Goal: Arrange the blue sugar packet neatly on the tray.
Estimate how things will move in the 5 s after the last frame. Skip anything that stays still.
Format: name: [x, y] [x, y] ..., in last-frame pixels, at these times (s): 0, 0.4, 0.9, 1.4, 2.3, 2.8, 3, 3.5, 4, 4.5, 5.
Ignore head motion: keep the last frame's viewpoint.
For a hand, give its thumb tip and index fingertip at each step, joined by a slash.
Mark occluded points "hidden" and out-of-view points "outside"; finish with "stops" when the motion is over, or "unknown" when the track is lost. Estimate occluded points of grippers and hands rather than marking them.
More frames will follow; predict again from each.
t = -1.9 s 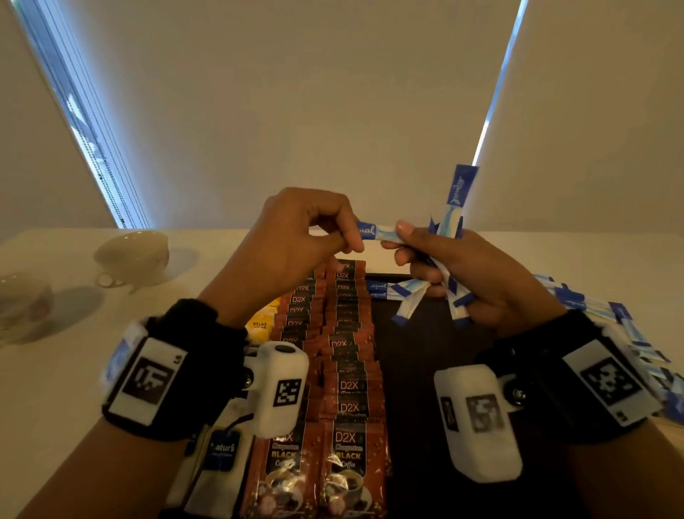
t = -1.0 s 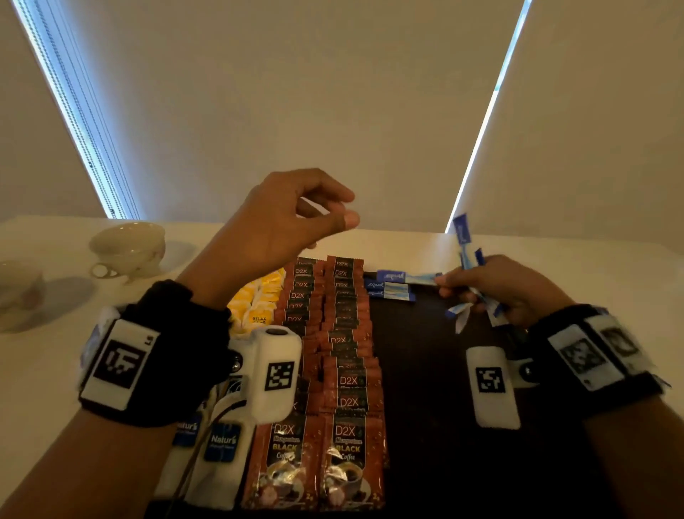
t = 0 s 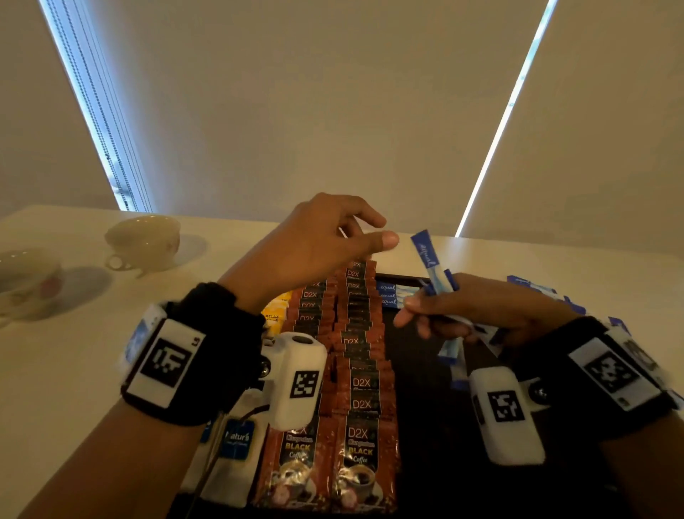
bunch of blue sugar packets: [454, 316] [459, 327] [493, 295] [478, 327] [468, 320] [439, 269] [445, 268] [498, 253] [449, 266] [451, 274] [419, 243]
blue sugar packet: [433, 268] [411, 279] [418, 265] [411, 310] [404, 314] stops
pair of blue sugar packets: hidden hidden hidden hidden hidden [401, 294] [400, 299] [392, 235] [401, 238] [387, 270] [378, 282]
left hand: [401, 231]/[391, 219] [400, 251]/[391, 262] [394, 258]/[387, 267] [374, 230]/[370, 240] [375, 232]/[371, 241] [409, 269]/[404, 279] [422, 284]/[410, 294] [389, 248]/[371, 247] [401, 247]/[389, 260] [392, 238]/[379, 245] [401, 238]/[401, 246]
right hand: [406, 298]/[398, 322] [403, 305]/[388, 326] [446, 263]/[455, 286] [437, 318]/[443, 323] [423, 293]/[434, 315] [425, 195]/[410, 233] [440, 198]/[424, 233] [476, 184]/[463, 215] [404, 226]/[408, 236] [393, 256]/[412, 263] [384, 245]/[403, 251]

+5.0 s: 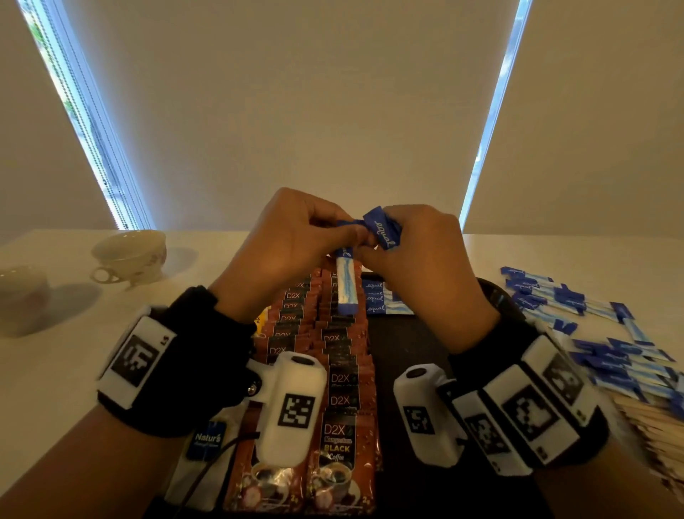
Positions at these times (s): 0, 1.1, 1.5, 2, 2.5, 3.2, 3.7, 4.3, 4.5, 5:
bunch of blue sugar packets: [385, 230] [417, 251] [425, 251] [468, 282] [457, 301] [423, 298] [406, 294] [377, 269] [370, 254] [398, 257]
pair of blue sugar packets: [346, 273] [347, 226] [352, 221] [408, 300] [399, 324] [394, 328] [382, 321] [393, 321] stops
blue sugar packet: hidden hidden hidden hidden hidden hidden hidden hidden [372, 265] [380, 246]
left hand: [366, 226]/[367, 234] [332, 200]/[331, 213] [339, 210]/[341, 215] [220, 178]/[256, 163] [207, 158]/[223, 162] [217, 183]/[243, 187] [232, 169]/[270, 171] [373, 221]/[364, 219] [362, 235]/[359, 231] [359, 242]/[360, 228]
right hand: [350, 235]/[368, 239] [364, 237]/[372, 253] [375, 224]/[385, 247] [428, 295]/[455, 298] [419, 324]/[429, 322] [408, 336]/[407, 315] [398, 327]/[394, 310] [365, 165]/[304, 224] [369, 167]/[319, 241] [393, 165]/[348, 243]

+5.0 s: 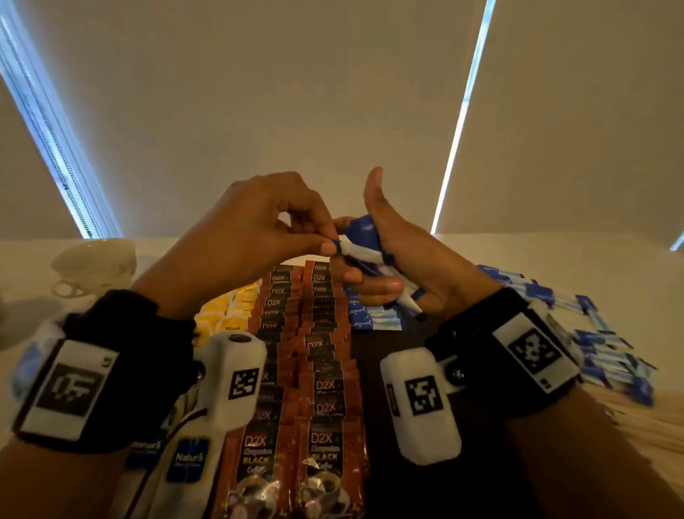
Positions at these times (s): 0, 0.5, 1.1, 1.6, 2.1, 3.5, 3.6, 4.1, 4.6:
bunch of blue sugar packets: [379, 262] [397, 255] [366, 274] [419, 226] [432, 228] [424, 219] [422, 224] [405, 231] [455, 246]
blue sugar packet: [361, 251] [345, 208] [317, 243] [304, 205] [308, 231] [315, 222] [322, 225] [307, 207] [359, 248]
blue sugar packet: hidden hidden hidden [353, 210] [363, 189] [338, 187] [334, 192] [312, 188] [365, 231]
left hand: [340, 248]/[341, 234] [318, 224]/[329, 218] [348, 259]/[349, 248] [320, 232]/[319, 213] [304, 187]/[327, 195] [293, 181]/[294, 180] [293, 183]/[293, 180] [275, 174]/[274, 176] [278, 162]/[256, 133]
right hand: [371, 170]/[329, 250] [401, 157]/[330, 218] [342, 179]/[321, 259] [360, 211]/[355, 224] [376, 189]/[358, 204] [369, 211]/[374, 221] [365, 216]/[368, 226] [339, 218]/[343, 229] [394, 245]/[407, 259]

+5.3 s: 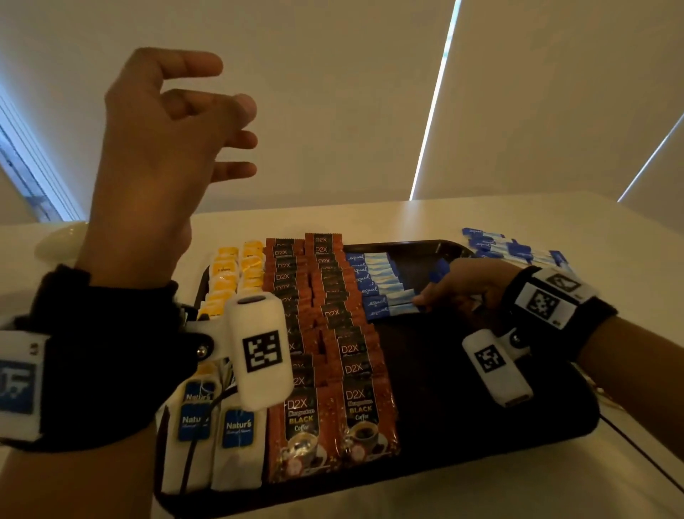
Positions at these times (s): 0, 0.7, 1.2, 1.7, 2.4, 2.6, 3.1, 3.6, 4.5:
bunch of blue sugar packets: [447, 276] [418, 247] [394, 254] hidden hidden hidden hidden hidden hidden
blue sugar packet: hidden hidden hidden [425, 400] [420, 402] [415, 399] [429, 328] [395, 307] [389, 323]
blue sugar packet: hidden hidden [387, 244] [399, 260] [383, 243] [384, 239] [373, 229] [367, 222] [365, 227]
left hand: [245, 93]/[215, 53] [366, 198]/[368, 191] [399, 227]/[385, 245] [377, 250]/[384, 246] [354, 230]/[359, 216] [353, 228]/[358, 219] [343, 220]/[348, 209] [333, 213]/[340, 201] [336, 214]/[341, 204]
right hand: [417, 302]/[424, 305] [399, 187]/[355, 253] [389, 167]/[353, 268] [379, 202]/[377, 274] [422, 395]/[381, 372] [415, 392]/[389, 379] [439, 329]/[421, 321] [416, 323]/[397, 310] [386, 338]/[380, 317]

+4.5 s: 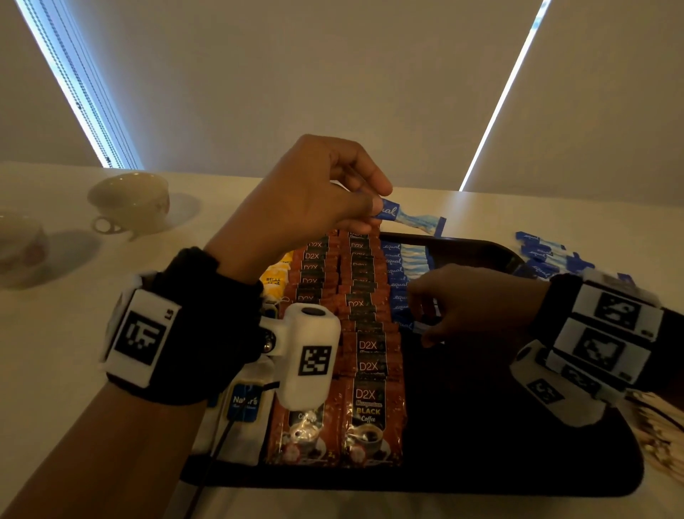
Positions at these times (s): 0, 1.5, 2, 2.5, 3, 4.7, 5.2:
blue sugar packet: [410, 218] [431, 287] [419, 322] [427, 320] [428, 323] [428, 329] [428, 329]
left hand: [381, 200]/[388, 189] [419, 229]/[412, 223] [390, 188]/[386, 182] stops
right hand: [412, 338]/[409, 315] [434, 290]/[425, 274] [411, 322]/[406, 304] [417, 325]/[411, 310] [420, 330]/[412, 312] unknown

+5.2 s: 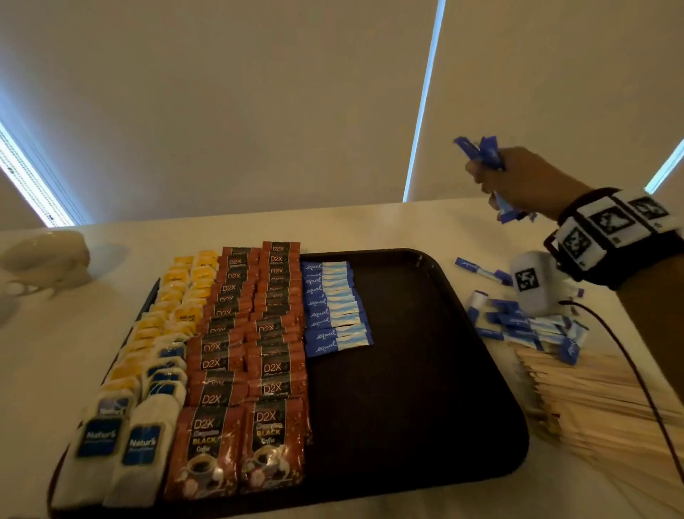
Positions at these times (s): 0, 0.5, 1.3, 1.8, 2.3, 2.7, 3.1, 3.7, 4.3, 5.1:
bunch of blue sugar packets: hidden hidden [269, 240] [257, 234] [261, 250] [321, 225] [314, 219] [304, 224] [324, 235] [387, 346]
pair of blue sugar packets: hidden hidden [242, 224] [262, 255] [271, 267] [249, 223] [251, 223] [244, 212] [260, 222] [344, 366]

